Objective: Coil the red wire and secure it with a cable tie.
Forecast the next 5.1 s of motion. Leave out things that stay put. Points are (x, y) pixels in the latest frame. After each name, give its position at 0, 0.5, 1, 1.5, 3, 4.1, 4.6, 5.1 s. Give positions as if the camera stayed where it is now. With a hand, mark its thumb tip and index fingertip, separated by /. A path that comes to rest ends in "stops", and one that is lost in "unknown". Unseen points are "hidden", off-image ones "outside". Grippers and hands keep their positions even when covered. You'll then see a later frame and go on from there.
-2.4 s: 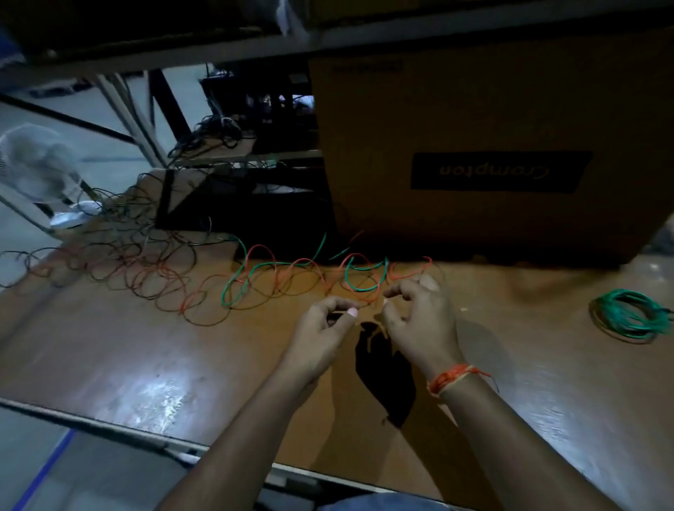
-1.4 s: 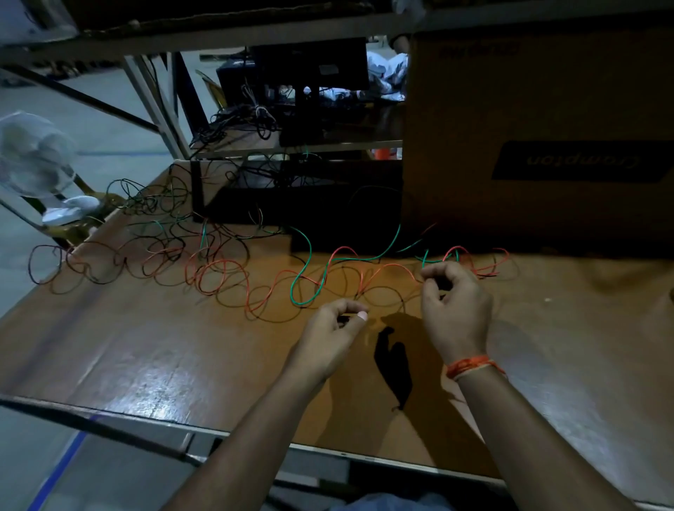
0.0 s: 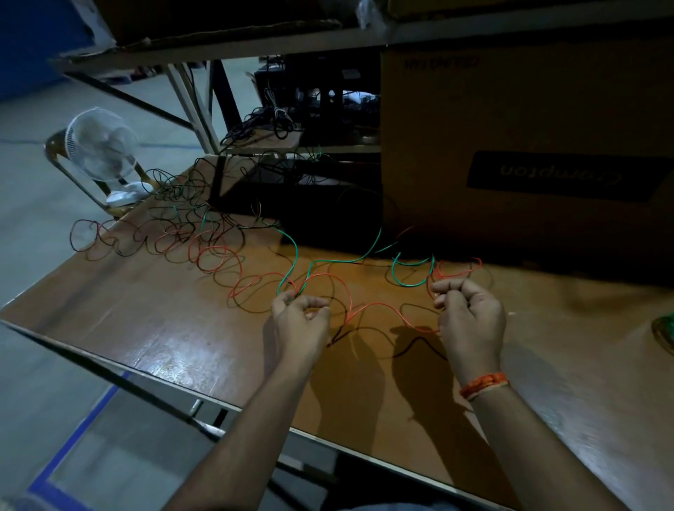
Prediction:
long red wire: (258, 277) (255, 310) (262, 347) (264, 367) (345, 415) (367, 264) (348, 306) (366, 247)
left hand: (324, 310)/(328, 311) (323, 305)/(322, 336) (339, 333)/(333, 376) (393, 310)/(390, 282) (343, 217)/(365, 207) (331, 239)/(338, 244) (337, 244)/(345, 268) (348, 246)/(356, 265)
right hand: (451, 298)/(433, 291) (453, 304)/(435, 297) (450, 305)/(441, 297) (442, 287)/(437, 283) (394, 318)/(388, 330) (427, 253)/(409, 263) (367, 299)/(370, 300) (377, 246)/(371, 248)

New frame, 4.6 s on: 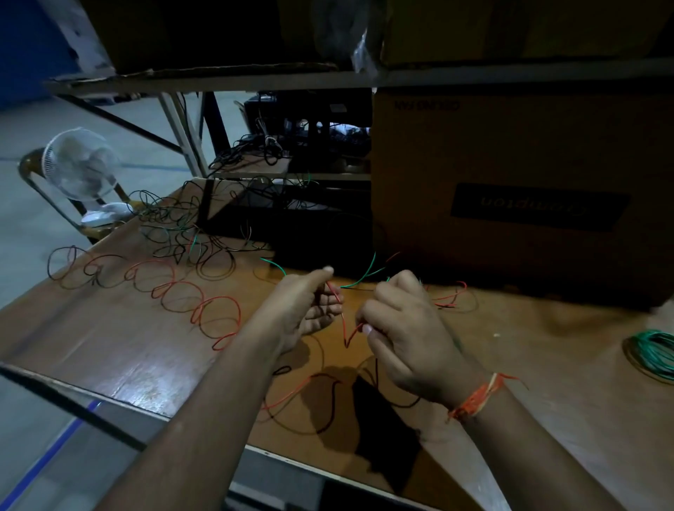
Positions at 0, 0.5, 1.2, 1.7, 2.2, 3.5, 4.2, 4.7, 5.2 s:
long red wire: (345, 329) (364, 271) (355, 255) (334, 248) (323, 271) (354, 278) (361, 285) (366, 288) (358, 261)
left hand: (333, 268)/(341, 292) (345, 270)/(354, 289) (338, 257)/(340, 276) (296, 231)/(309, 227) (308, 236)/(322, 228) (331, 258)/(346, 269) (335, 256)/(334, 268) (341, 255)/(343, 269) (320, 238)/(315, 242)
right hand: (365, 321)/(368, 323) (375, 270)/(369, 272) (367, 250)/(371, 279) (353, 316)/(353, 302) (336, 330)/(337, 337) (375, 240)/(379, 277) (369, 244)/(376, 284) (371, 242)/(381, 282) (374, 252)/(371, 278)

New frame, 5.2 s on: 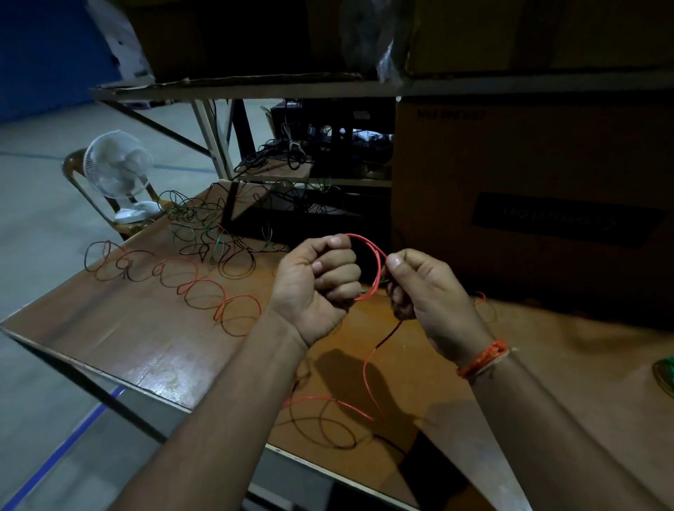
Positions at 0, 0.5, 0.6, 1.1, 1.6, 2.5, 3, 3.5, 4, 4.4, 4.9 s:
long red wire: (375, 266) (341, 252) (331, 260) (355, 284) (373, 275) (365, 280) (352, 262) (316, 262) (337, 289) (365, 274) (371, 284)
left hand: (338, 242)/(334, 245) (311, 228)/(320, 231) (311, 230)/(331, 229) (355, 253)/(377, 270) (362, 252)/(385, 287) (344, 251)/(351, 261) (306, 235)/(315, 247) (283, 230)/(308, 239) (328, 250)/(350, 251) (352, 265)/(365, 300) (343, 254)/(343, 285)
right hand: (391, 258)/(387, 283) (372, 334)/(375, 337) (358, 338)/(371, 342) (373, 274)/(375, 281) (389, 250)/(383, 254) (379, 263)/(380, 291) (379, 280)/(377, 290) (351, 334)/(357, 337) (349, 293)/(348, 305) (393, 247)/(390, 255) (390, 254)/(370, 279)

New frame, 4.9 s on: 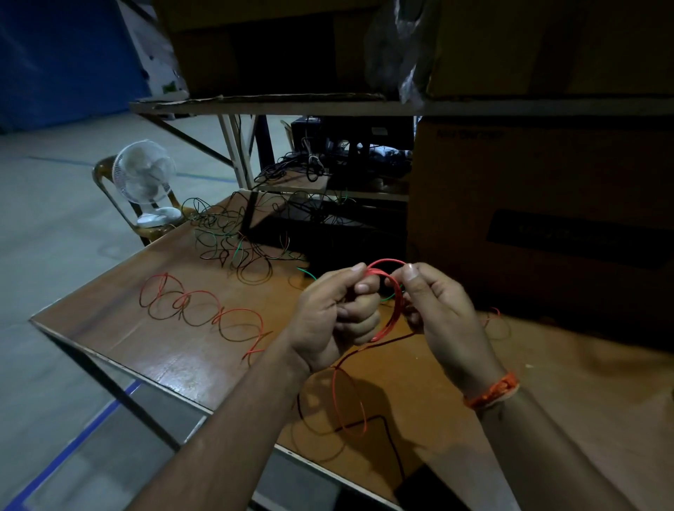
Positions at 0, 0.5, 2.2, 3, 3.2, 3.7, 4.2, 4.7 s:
long red wire: (390, 293) (378, 304) (352, 263) (277, 278) (265, 292) (315, 336) (421, 405) (409, 428)
left hand: (363, 264)/(363, 293) (362, 268)/(365, 297) (314, 247)/(323, 247) (248, 258)/(257, 260) (239, 273)/(247, 275) (282, 309)/(295, 316) (382, 373)/(398, 395) (372, 373)/(381, 410)
right hand: (409, 265)/(389, 288) (395, 280)/(386, 305) (368, 329)/(363, 342) (289, 369)/(289, 339) (270, 405)/(266, 367) (347, 481)/(323, 487) (456, 505)/(450, 481) (434, 403)/(409, 404)

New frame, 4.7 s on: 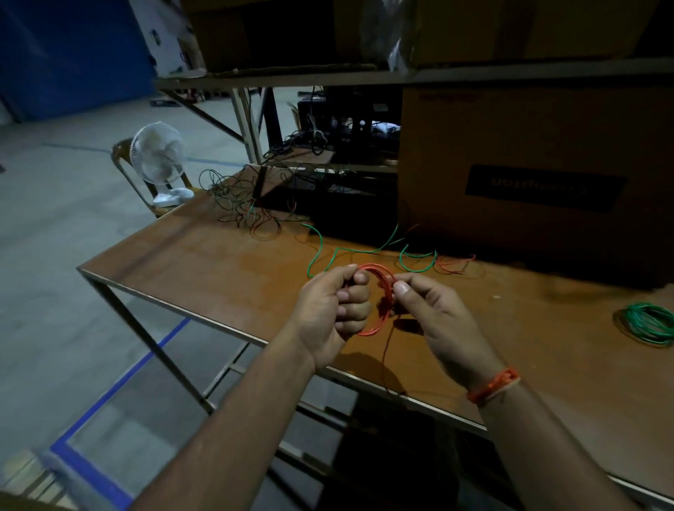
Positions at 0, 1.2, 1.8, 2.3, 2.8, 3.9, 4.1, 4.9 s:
long red wire: (379, 299) (313, 228) (313, 270) (343, 274) (350, 269) (314, 244) (299, 256) (344, 291)
left hand: (355, 265)/(358, 282) (279, 211)/(278, 211) (312, 249)/(324, 263) (325, 246)/(331, 271) (331, 239)/(336, 256) (282, 225)/(282, 229) (292, 233)/(306, 241) (336, 257)/(327, 282)
right hand: (398, 283)/(381, 286) (348, 304)/(336, 296) (325, 278)/(324, 291) (354, 243)/(352, 266) (364, 239)/(361, 270) (350, 330)/(342, 332) (326, 334)/(334, 348) (353, 249)/(352, 269)

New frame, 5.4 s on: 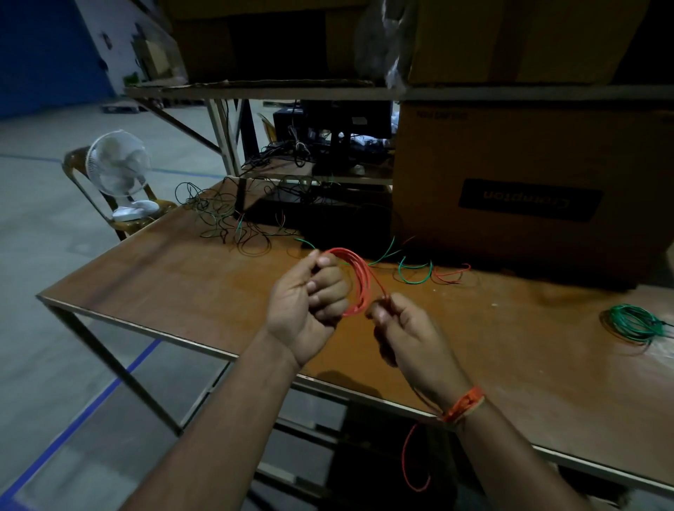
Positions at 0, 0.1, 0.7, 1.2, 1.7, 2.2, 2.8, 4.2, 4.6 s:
long red wire: (356, 279) (338, 266) (343, 283) (370, 292) (380, 301) (376, 291) (334, 277) (378, 305) (339, 281)
left hand: (318, 251)/(324, 266) (300, 243)/(307, 253) (328, 256)/(339, 285) (358, 269)/(360, 299) (357, 265)/(368, 292) (338, 259)/(351, 279) (319, 253)/(335, 277) (346, 255)/(344, 290) (300, 258)/(312, 270)
right hand: (375, 308)/(373, 325) (364, 334)/(360, 341) (347, 311)/(349, 325) (379, 262)/(375, 266) (390, 261)/(379, 292) (386, 266)/(382, 295) (343, 333)/(351, 342) (389, 267)/(390, 307) (364, 339)/(365, 349)

